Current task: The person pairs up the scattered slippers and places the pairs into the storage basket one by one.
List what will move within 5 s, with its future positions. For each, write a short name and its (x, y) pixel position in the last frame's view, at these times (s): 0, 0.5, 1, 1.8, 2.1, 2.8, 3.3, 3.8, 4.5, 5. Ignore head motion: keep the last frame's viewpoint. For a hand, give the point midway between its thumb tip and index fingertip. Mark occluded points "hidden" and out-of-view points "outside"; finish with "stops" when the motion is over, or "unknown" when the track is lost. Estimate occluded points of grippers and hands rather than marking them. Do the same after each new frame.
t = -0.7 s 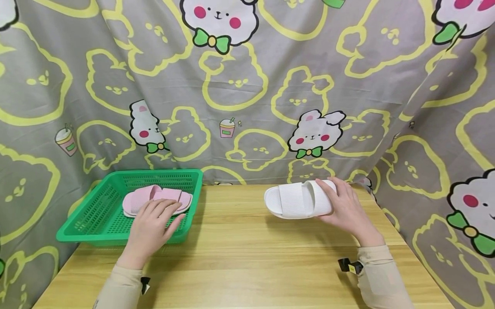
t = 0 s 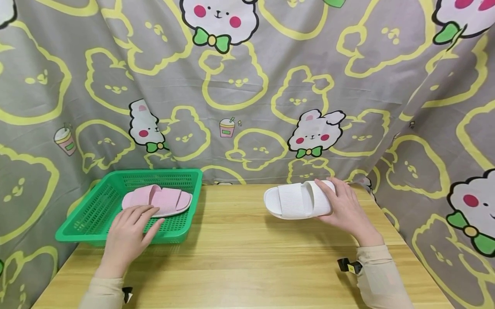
white ribbed slipper: (299, 200) (299, 200) (299, 200) (299, 200) (298, 200) (295, 200) (289, 198) (281, 196) (268, 190) (257, 188)
left hand: (158, 215) (140, 218) (132, 221) (115, 221) (112, 222) (112, 224) unknown
right hand: (318, 202) (317, 202) (318, 202) (317, 202) (316, 202) (314, 202) (307, 200) (299, 197) (285, 192) (275, 189)

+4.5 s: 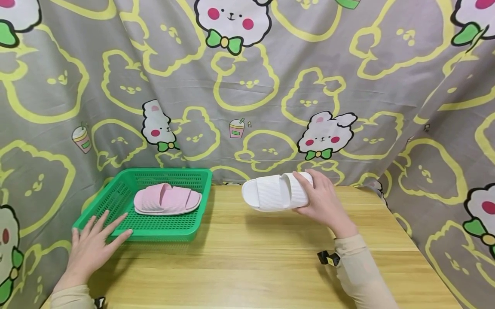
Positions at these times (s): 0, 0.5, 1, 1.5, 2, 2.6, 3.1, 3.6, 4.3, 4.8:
white ribbed slipper: (278, 191) (267, 189) (255, 187) (247, 184) (241, 181) (229, 184) (223, 185) (215, 186) (207, 186) (201, 186)
right hand: (295, 193) (284, 191) (272, 188) (264, 185) (256, 182) (243, 184) (237, 185) (230, 186) (221, 186) (216, 186)

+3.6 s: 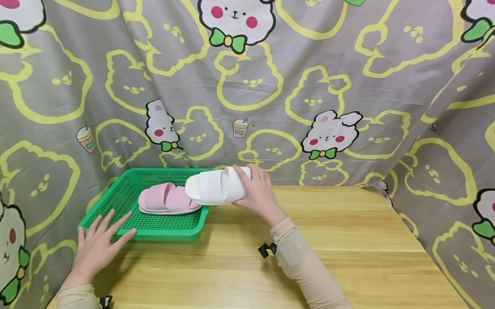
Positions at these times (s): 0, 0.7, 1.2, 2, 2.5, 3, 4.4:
white ribbed slipper: (219, 186) (210, 186) (205, 186) (198, 189) (192, 190) (187, 189) (175, 192)
right hand: (233, 186) (225, 186) (220, 186) (211, 189) (205, 188) (201, 187) (184, 188)

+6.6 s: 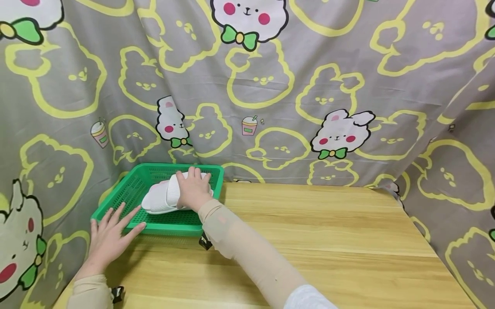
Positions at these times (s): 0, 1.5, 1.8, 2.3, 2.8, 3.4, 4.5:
white ribbed slipper: (172, 194) (168, 203) (167, 205) (166, 208) (164, 209) stops
right hand: (176, 189) (169, 200) (168, 202) (166, 206) (166, 206) (165, 205) (163, 203)

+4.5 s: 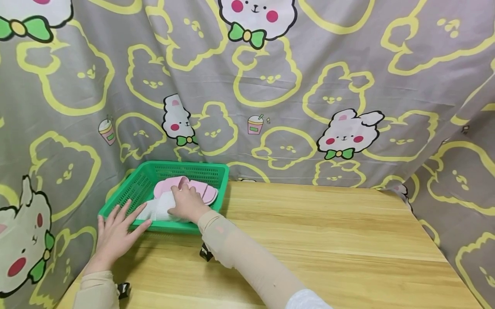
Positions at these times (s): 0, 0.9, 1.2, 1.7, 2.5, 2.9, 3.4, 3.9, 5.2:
right hand: (168, 201) (170, 204) (170, 207) (171, 210) (172, 211) (172, 210) (173, 210) (172, 209) (175, 203)

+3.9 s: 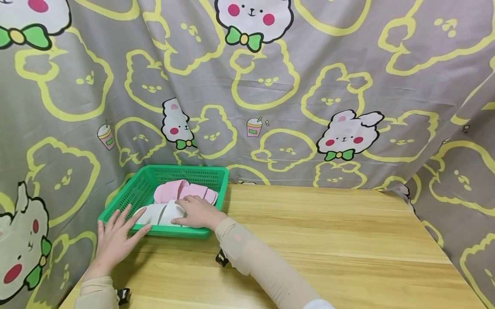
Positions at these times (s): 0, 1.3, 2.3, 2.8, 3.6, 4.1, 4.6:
right hand: (172, 213) (174, 207) (188, 208) (199, 209) (223, 206) (244, 205) (262, 203)

